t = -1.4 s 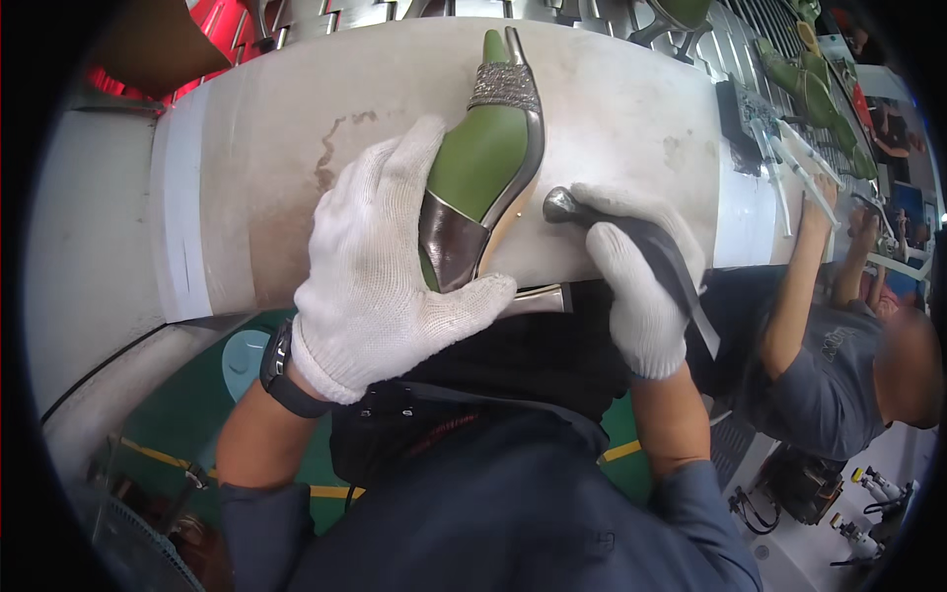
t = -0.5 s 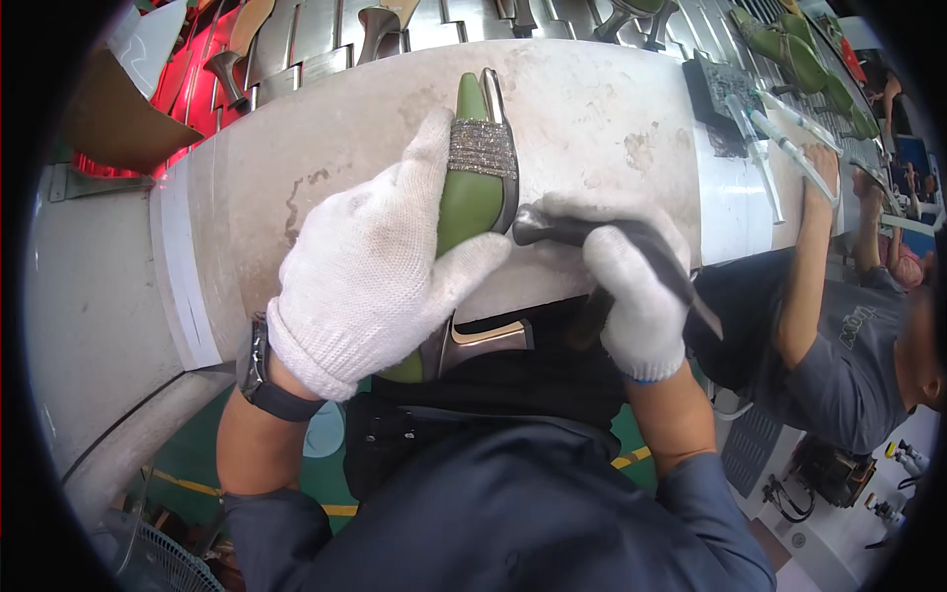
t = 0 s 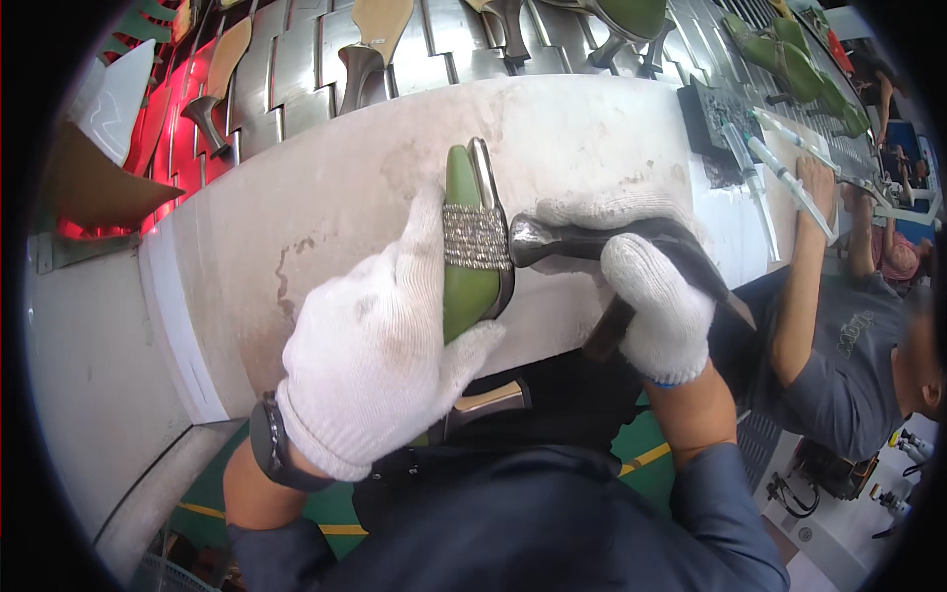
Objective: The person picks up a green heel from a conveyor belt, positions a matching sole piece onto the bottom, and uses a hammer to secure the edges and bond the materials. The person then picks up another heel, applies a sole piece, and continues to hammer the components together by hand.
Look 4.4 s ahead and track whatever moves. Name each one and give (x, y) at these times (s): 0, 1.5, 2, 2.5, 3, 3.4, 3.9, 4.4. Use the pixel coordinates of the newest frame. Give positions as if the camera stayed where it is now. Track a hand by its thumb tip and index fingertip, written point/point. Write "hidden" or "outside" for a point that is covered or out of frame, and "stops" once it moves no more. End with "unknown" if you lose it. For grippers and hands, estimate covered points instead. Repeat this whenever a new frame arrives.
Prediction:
cobbler's hammer: (629, 249) (611, 223) (590, 203) (584, 203) (566, 207) stops
green heeled shoe with glitter strap: (473, 274) (435, 312) (430, 302) (236, 58) (254, 33) stops
tan sole piece with heel: hidden hidden hidden hidden (760, 22) outside outside outside
left hand: (465, 326)/(426, 181) (430, 291)/(395, 208) (466, 334)/(402, 210) (259, 34)/outside (405, 3)/outside (476, 216)/(484, 166) (497, 228)/(513, 170) (501, 236)/(503, 205)
right hand: (594, 250)/(561, 230) (557, 227)/(542, 205) (611, 219)/(618, 187) (612, 225)/(620, 196) (646, 233)/(647, 204) (640, 45)/(648, 31) (655, 7)/(663, 4) outside

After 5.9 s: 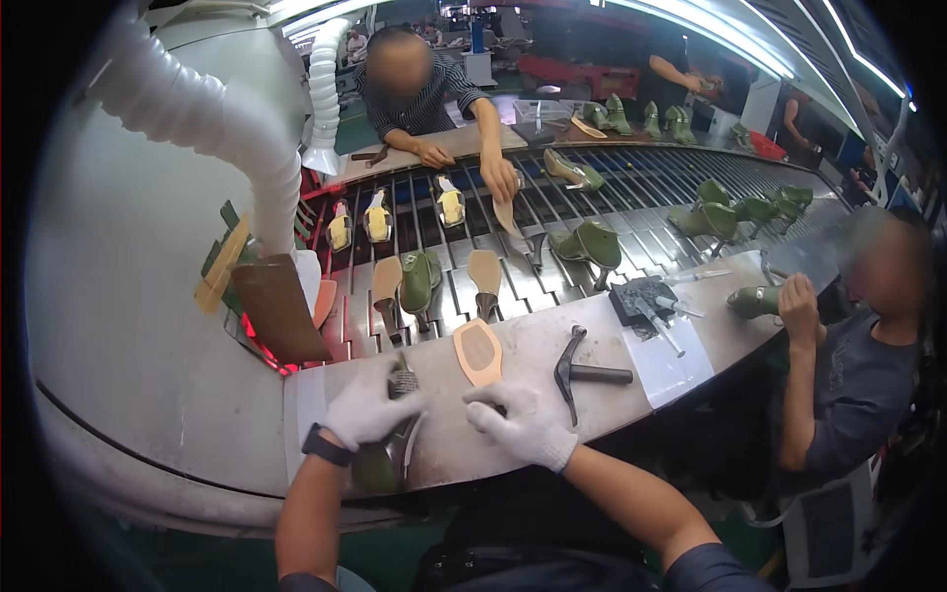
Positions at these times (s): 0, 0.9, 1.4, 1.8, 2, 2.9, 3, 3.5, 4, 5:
green heeled shoe with glitter strap: (388, 437) (385, 404) (445, 423) (455, 414) (445, 423) (446, 433) (454, 435) (465, 421) (464, 405) (410, 451)
tan sole piece with tread panel: (478, 355) (538, 426) (562, 477) (485, 466) (474, 458) (495, 450) (499, 444) (505, 415) (499, 410) (387, 489)
left hand: (424, 393)/(398, 365) (404, 415)/(384, 365) (434, 396)/(441, 331) (442, 421)/(467, 366) (477, 482)/(473, 373) (382, 360)/(485, 358) (387, 358)/(477, 356) (432, 337)/(486, 320) (458, 400)/(472, 329) (363, 441)/(360, 425)
right hand: (473, 405)/(475, 400) (574, 481)/(578, 467) (556, 488)/(537, 482) (482, 482)/(468, 487) (482, 488)/(469, 487) (494, 462)/(474, 466) (497, 457)/(476, 460) (512, 406)/(489, 415) (511, 414)/(491, 426) (420, 518)/(431, 508)

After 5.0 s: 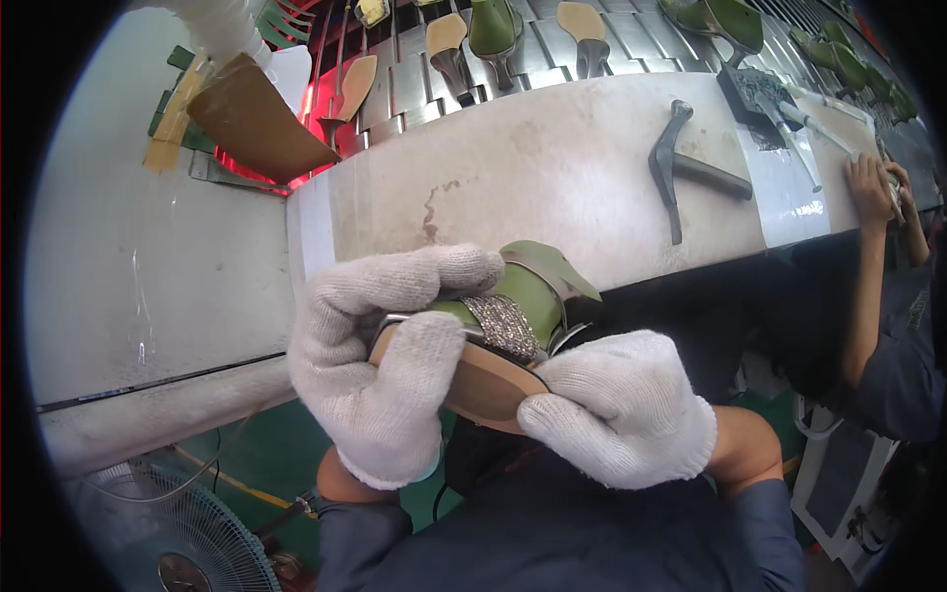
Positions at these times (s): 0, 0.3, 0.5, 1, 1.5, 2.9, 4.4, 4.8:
green heeled shoe with glitter strap: (511, 303) (521, 225) (532, 211) (537, 207) (556, 184) (497, 221) (553, 257) (546, 251)
tan sole piece with tread panel: (473, 382) (500, 302) (531, 285) (552, 273) (573, 268) (511, 263) (593, 261) (583, 261)
left hand: (423, 307)/(412, 271) (452, 298)/(441, 262) (481, 282)/(475, 237) (520, 279)/(520, 248) (547, 235)/(525, 223) (423, 131)/(532, 155) (574, 104)/(595, 108) (562, 124)/(586, 116)
right hand: (525, 415)/(539, 388) (548, 306)/(564, 294) (578, 277)/(582, 258) (587, 271)/(584, 238) (610, 241)/(606, 220) (545, 286)/(503, 205) (568, 173)/(577, 136) (571, 188)/(587, 143)

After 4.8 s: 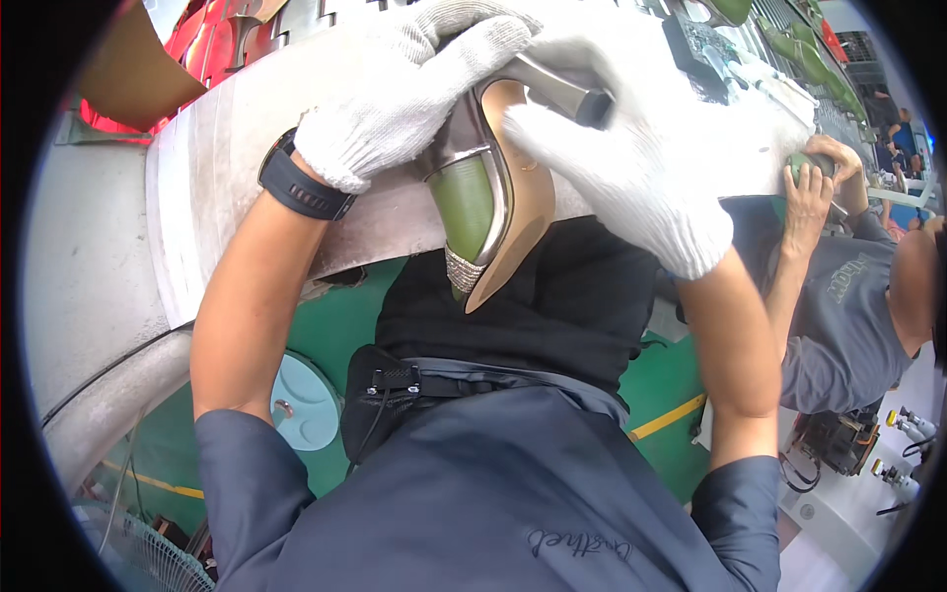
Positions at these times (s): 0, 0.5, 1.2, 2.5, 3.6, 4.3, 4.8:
cobbler's hammer: (633, 94) (633, 94) (633, 94) (633, 94) (633, 94) (633, 94) (621, 109)
green heeled shoe with glitter strap: (473, 185) (476, 191) (479, 184) (411, 172) (415, 155) (433, 144) (435, 131)
tan sole piece with tread panel: (522, 200) (530, 202) (530, 189) (422, 196) (423, 213) (464, 165) (474, 166)
left hand: (523, 29)/(548, 29) (527, 40)/(546, 39) (517, 37)/(535, 36) (425, 247)/(382, 150) (438, 243)/(396, 153) (431, 210)/(393, 105) (426, 185)/(400, 92)
right hand: (519, 108)/(543, 59) (496, 142)/(474, 91) (513, 150)/(544, 136) (448, 170)/(404, 91) (444, 209)/(405, 109) (562, 111)/(584, 42) (647, 117)/(632, 75)

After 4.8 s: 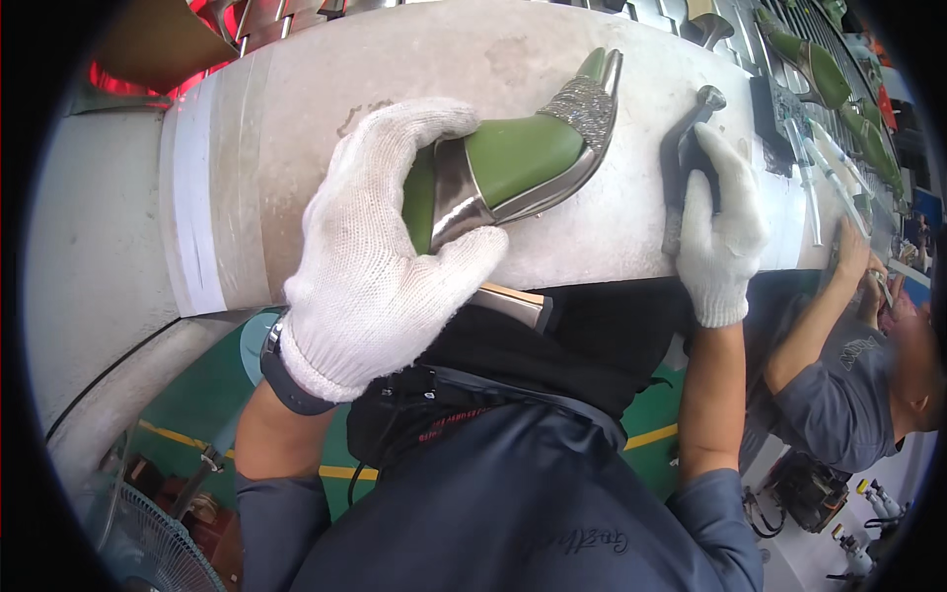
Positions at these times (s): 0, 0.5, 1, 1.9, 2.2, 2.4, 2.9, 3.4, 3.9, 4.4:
cobbler's hammer: (684, 163) (711, 254) (744, 105) (754, 113) (767, 135) (742, 160) (679, 303) (567, 377) (574, 356) (561, 376)
green heeled shoe with glitter strap: (496, 170) (535, 170) (545, 139) (528, 150) (547, 177) (535, 189) (540, 184) (495, 184) (514, 196) (513, 185)
tan sole piece with tread panel: (533, 219) (571, 175) (587, 144) (557, 153) (566, 190) (554, 198) (565, 183) (519, 215) (533, 227) (529, 221)
left hand: (477, 230)/(460, 116) (525, 218)/(571, 59) (561, 137)/(574, 64) (553, 151)/(563, 81) (524, 137)/(592, 81) (516, 135)/(581, 73) (515, 127)/(579, 74) (524, 112)/(543, 63) (483, 143)/(497, 116) (490, 130)/(501, 112)
right hand: (707, 176)/(703, 129) (627, 235)/(638, 175) (698, 74)/(646, 59) (688, 154)/(661, 54) (667, 145)/(635, 54) (663, 178)/(630, 107) (594, 283)/(631, 210) (479, 351)/(494, 295) (504, 339)/(515, 278) (495, 336)/(512, 291)

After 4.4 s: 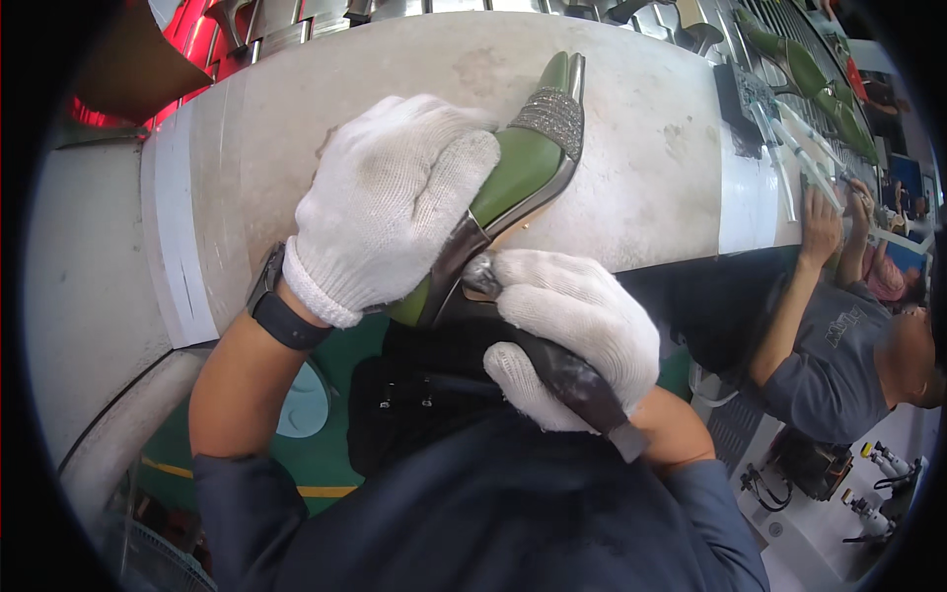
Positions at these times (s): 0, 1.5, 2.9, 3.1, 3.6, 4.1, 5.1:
cobbler's hammer: (562, 373) (753, 198) (677, 119) (697, 179) (845, 422) (663, 353) (643, 440)
green heeled shoe with glitter strap: (500, 192) (553, 195) (507, 141) (535, 40) (640, 234) (463, 213) (453, 207)
tan sole piece with tread panel: (518, 226) (575, 209) (538, 142) (602, 68) (678, 258) (531, 231) (521, 224)
left hand: (476, 141)/(484, 122) (552, 225)/(547, 84) (517, 165)/(503, 44) unknown
right hand: (492, 340)/(509, 296) (750, 156)/(708, 126) (647, 75)/(615, 70) (672, 134)/(638, 121) (771, 437)/(860, 346) (606, 350)/(606, 305) (558, 425)/(562, 392)

